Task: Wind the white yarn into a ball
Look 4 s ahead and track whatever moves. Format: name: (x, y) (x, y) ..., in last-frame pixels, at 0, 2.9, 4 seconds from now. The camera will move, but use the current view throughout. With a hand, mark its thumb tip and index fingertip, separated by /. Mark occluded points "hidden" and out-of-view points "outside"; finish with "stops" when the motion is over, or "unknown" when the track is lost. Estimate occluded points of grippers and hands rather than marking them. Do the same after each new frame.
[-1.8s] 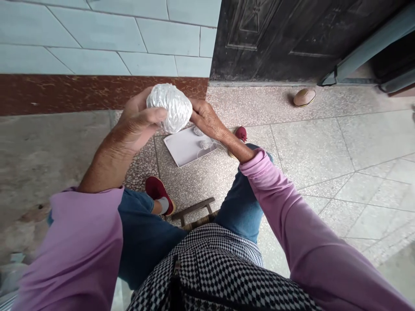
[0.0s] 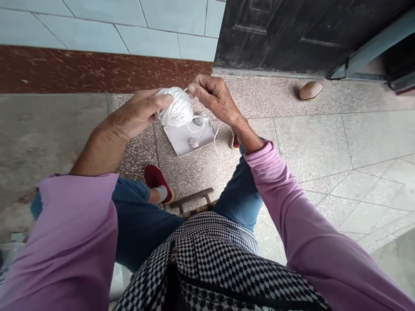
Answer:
right hand: (175, 70)/(194, 99) (179, 65)/(187, 80) (236, 99)/(243, 106)

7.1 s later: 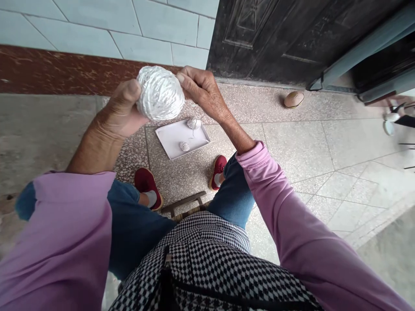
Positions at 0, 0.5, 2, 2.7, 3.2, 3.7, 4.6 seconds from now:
large white yarn ball: (160, 92) (132, 68) (151, 96) (164, 113) (141, 123) (150, 116) hidden
left hand: (150, 92)/(165, 89) (150, 77)/(124, 51) (157, 113)/(151, 77) (171, 114)/(172, 103) (152, 128)/(143, 109) (156, 124)/(150, 101) unknown
right hand: (162, 54)/(184, 91) (135, 96)/(163, 119) (158, 88)/(181, 112) (172, 92)/(187, 101) (224, 91)/(237, 103) unknown

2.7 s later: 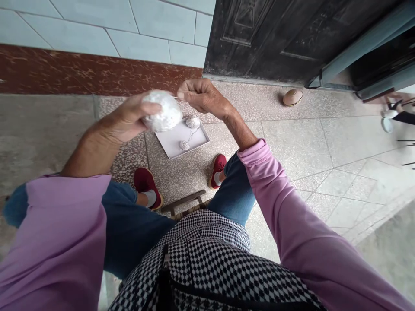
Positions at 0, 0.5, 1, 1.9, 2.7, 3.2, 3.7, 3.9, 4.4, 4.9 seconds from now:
large white yarn ball: (161, 111) (138, 122) (147, 114) hidden hidden (149, 81) (177, 118) (168, 103) (158, 99) (164, 100)
left hand: (169, 112)/(170, 101) (150, 127)/(141, 107) (154, 122)/(147, 99) unknown
right hand: (169, 89)/(184, 99) (222, 88)/(235, 101) unknown

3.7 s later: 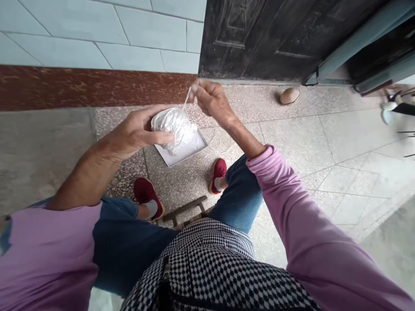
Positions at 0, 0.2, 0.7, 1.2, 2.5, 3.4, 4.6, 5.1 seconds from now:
large white yarn ball: (174, 130) (163, 116) (153, 111) (159, 114) (147, 105) (155, 107) (170, 118) (170, 132)
left hand: (175, 137)/(175, 115) (162, 131)/(162, 103) (165, 119)/(146, 98) (152, 122)/(161, 103) (144, 116)/(145, 98) (166, 120)/(141, 96) (171, 128)/(171, 113) (167, 143)/(171, 124)
right hand: (191, 64)/(190, 104) (166, 96)/(177, 123) (150, 113)/(171, 136) (156, 103)/(178, 123) unknown

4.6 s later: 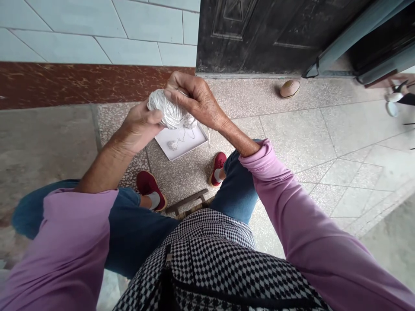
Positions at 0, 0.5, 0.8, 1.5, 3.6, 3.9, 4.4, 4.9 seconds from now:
large white yarn ball: (167, 108) (168, 121) (144, 95) (171, 119) (62, 62) (121, 73) (119, 78) (165, 111)
left hand: (167, 116)/(169, 104) (165, 132)/(169, 114) (144, 104)/(143, 89) (171, 127)/(170, 107) (23, 46)/(45, 45) (100, 63)/(114, 67) (108, 72)/(114, 72) (164, 109)/(161, 102)
right hand: (146, 85)/(174, 100) (149, 78)/(182, 96) (142, 103)/(167, 112) (162, 95)/(185, 109) (212, 98)/(212, 103) (133, 86)/(137, 87) (135, 127)/(150, 135) (164, 79)/(179, 97)

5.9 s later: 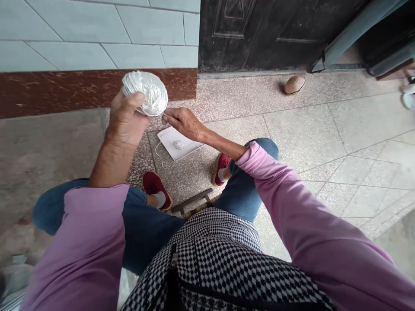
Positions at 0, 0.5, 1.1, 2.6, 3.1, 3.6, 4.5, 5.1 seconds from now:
large white yarn ball: (146, 92) (173, 118) (166, 108) hidden hidden (79, 57) outside (14, 66)
left hand: (148, 95)/(138, 85) (170, 114)/(167, 110) (165, 107)/(159, 99) unknown
right hand: (144, 123)/(168, 127) (168, 91)/(194, 102) (145, 90)/(178, 104) (254, 89)/(272, 102) (327, 95)/(337, 100) (200, 79)/(202, 75) (249, 112)/(259, 112) (302, 85)/(304, 88)

